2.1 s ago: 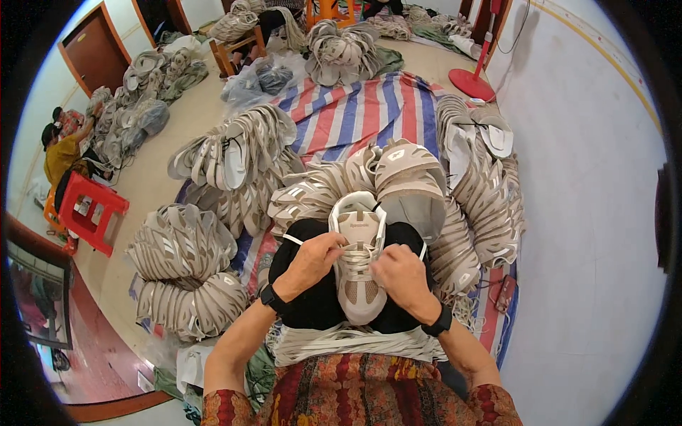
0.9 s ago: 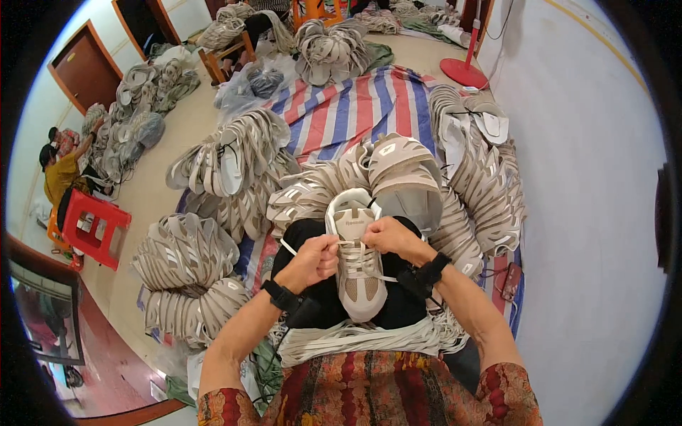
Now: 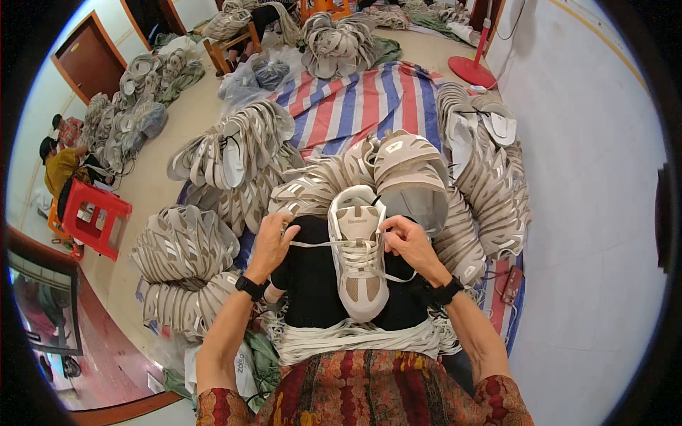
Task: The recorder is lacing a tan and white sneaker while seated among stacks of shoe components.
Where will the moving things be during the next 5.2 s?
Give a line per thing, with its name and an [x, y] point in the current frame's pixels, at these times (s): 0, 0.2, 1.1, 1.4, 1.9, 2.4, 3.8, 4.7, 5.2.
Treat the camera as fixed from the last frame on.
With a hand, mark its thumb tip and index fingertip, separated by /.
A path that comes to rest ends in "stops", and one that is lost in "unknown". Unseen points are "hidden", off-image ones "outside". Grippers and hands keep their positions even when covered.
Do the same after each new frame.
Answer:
left hand: [296, 229]/[290, 221] [341, 241]/[348, 227] [337, 235]/[339, 227] [340, 238]/[340, 232] [214, 276]/[213, 274] [148, 304]/[147, 301] [370, 226]/[373, 227] [335, 242]/[332, 244] [338, 240]/[336, 242]
right hand: [386, 234]/[381, 231] [376, 241]/[375, 236] [377, 251]/[379, 254] [384, 237]/[389, 245] [532, 235]/[532, 238] [562, 285]/[563, 280] [383, 238]/[386, 242] [355, 247]/[349, 236] [355, 246]/[348, 237]

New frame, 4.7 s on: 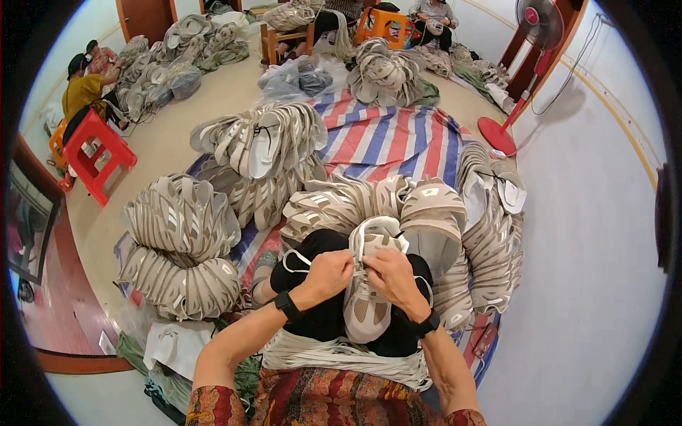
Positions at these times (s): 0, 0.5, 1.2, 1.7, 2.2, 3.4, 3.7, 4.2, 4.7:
flat white shoelace: [363, 274] [364, 273] [376, 270] [376, 272] [370, 272] [383, 275] [389, 272] [375, 271] [380, 272]
left hand: [352, 262]/[348, 263] [354, 261]/[350, 262] [341, 268]/[345, 270] [349, 282]/[348, 273] [341, 258]/[337, 250] [386, 268]/[388, 262] [382, 257]/[381, 252] [321, 242]/[325, 231] [352, 254]/[339, 263]
right hand: [370, 271]/[366, 260] [369, 271]/[365, 261] [472, 247]/[476, 239] [417, 255]/[418, 243] [384, 259]/[382, 247] [396, 269]/[396, 246] [417, 262]/[416, 246] [397, 303]/[403, 275] [434, 288]/[430, 276]

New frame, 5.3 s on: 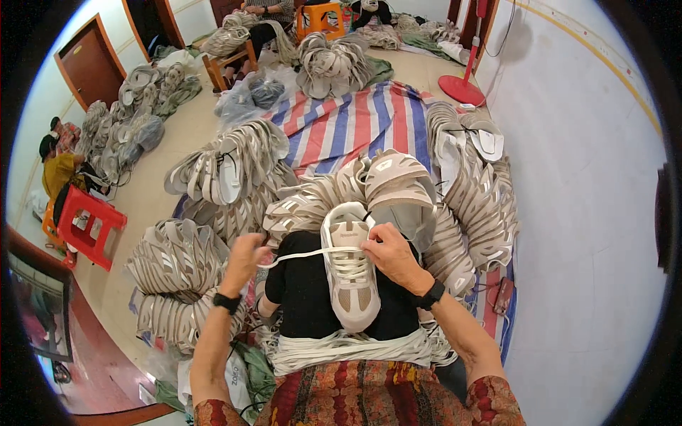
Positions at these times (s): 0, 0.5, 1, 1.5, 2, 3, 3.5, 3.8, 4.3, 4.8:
left hand: [264, 245]/[260, 240] [335, 247]/[323, 261] [267, 258]/[265, 259] [318, 269]/[321, 230] [334, 249]/[337, 238] [196, 286]/[197, 288] [197, 271]/[196, 268] [267, 229]/[268, 219] [356, 232]/[360, 233] [324, 227]/[325, 222]
right hand: [368, 251]/[366, 244] [371, 251]/[371, 247] [423, 238]/[422, 235] [369, 250]/[368, 235] [367, 271]/[369, 265] [512, 213]/[511, 211] [490, 253]/[485, 240] [384, 249]/[379, 239] [377, 247]/[376, 249] [376, 240]/[377, 237]

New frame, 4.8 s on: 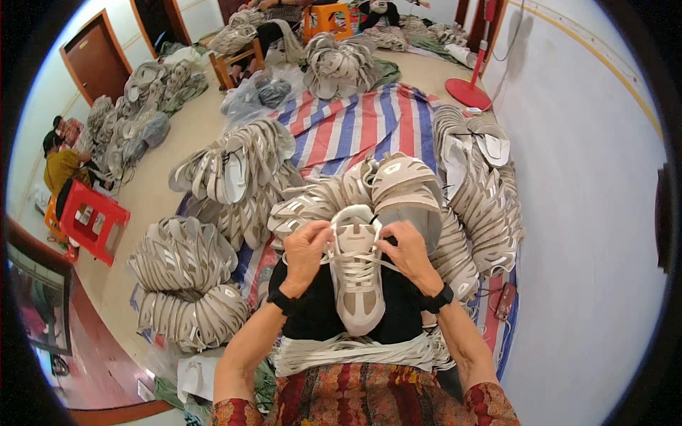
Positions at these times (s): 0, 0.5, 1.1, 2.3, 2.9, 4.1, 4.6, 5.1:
left hand: [330, 229]/[330, 225] [331, 254]/[330, 257] [330, 250]/[327, 250] [370, 245]/[370, 243] [280, 224]/[279, 222] [249, 286]/[248, 282] [259, 230]/[262, 227] [364, 232]/[366, 233]
right hand: [381, 244]/[383, 240] [350, 253]/[346, 247] [344, 252]/[344, 249] [386, 249]/[382, 235] [390, 243]/[387, 231] [490, 268]/[493, 258] [389, 250]/[383, 248] [380, 244]/[381, 242]

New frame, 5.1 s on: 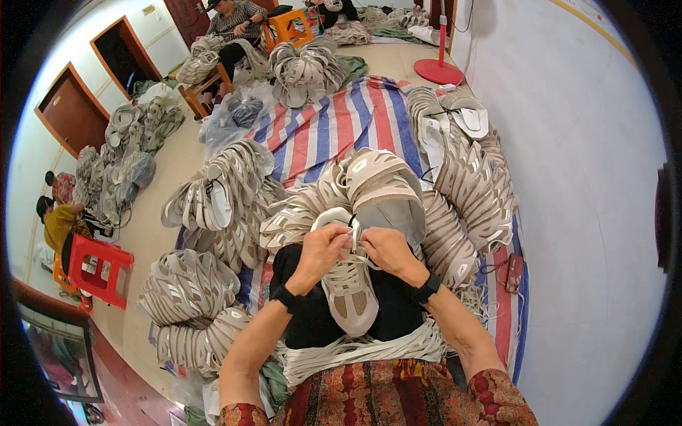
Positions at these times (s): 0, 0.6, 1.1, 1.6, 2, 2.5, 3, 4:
flat white shoelace: [345, 268] [339, 268] [339, 272] [341, 272] [347, 259] [352, 266] [337, 251] [339, 262]
left hand: [345, 234]/[349, 234] [306, 253]/[310, 254] [314, 253]/[314, 256] [320, 253]/[316, 252] [312, 247]/[304, 243] [355, 239]/[354, 239] [264, 247]/[261, 244] [335, 291]/[328, 288]
right hand: [365, 241]/[366, 239] [335, 247]/[335, 242] [335, 257]/[327, 248] [327, 247]/[327, 247] [389, 212]/[395, 201] [368, 240]/[367, 235] [366, 250]/[363, 236] [357, 286]/[359, 278]

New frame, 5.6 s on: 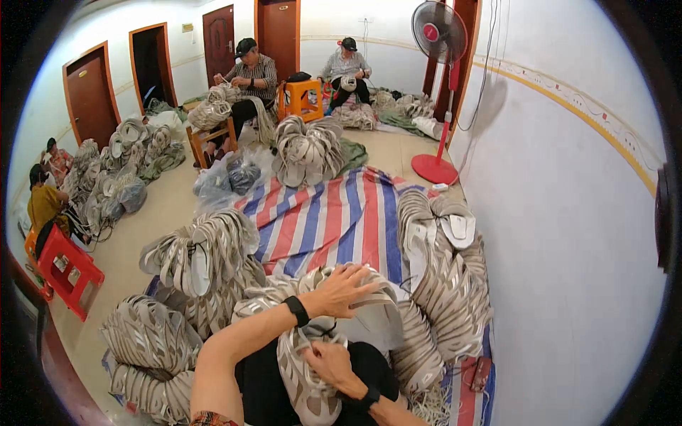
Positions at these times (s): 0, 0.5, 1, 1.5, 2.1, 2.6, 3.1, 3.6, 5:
tan and white sneaker upper: [312, 376] [327, 358] [359, 332] [379, 322] stops
flat white shoelace: [311, 359] [342, 347] [382, 316] hidden hidden hidden hidden hidden hidden
tan and white sneaker upper: hidden [297, 362] [297, 362] [316, 371] [319, 377] [315, 383] [314, 383] [308, 380] [309, 379]
left hand: [351, 306]/[377, 280] [320, 286]/[335, 266] [321, 296]/[332, 269] [309, 332]/[313, 324] [306, 335]/[298, 326] [301, 338]/[297, 328] [284, 336]/[286, 328] [299, 362]/[294, 326] outside
right hand: [304, 350]/[314, 355] [340, 337]/[344, 344] [401, 316]/[403, 303] [389, 320]/[391, 305] [326, 334]/[329, 328] [332, 342]/[332, 341] [322, 346]/[327, 339] [331, 398]/[327, 379] [378, 404]/[377, 403]

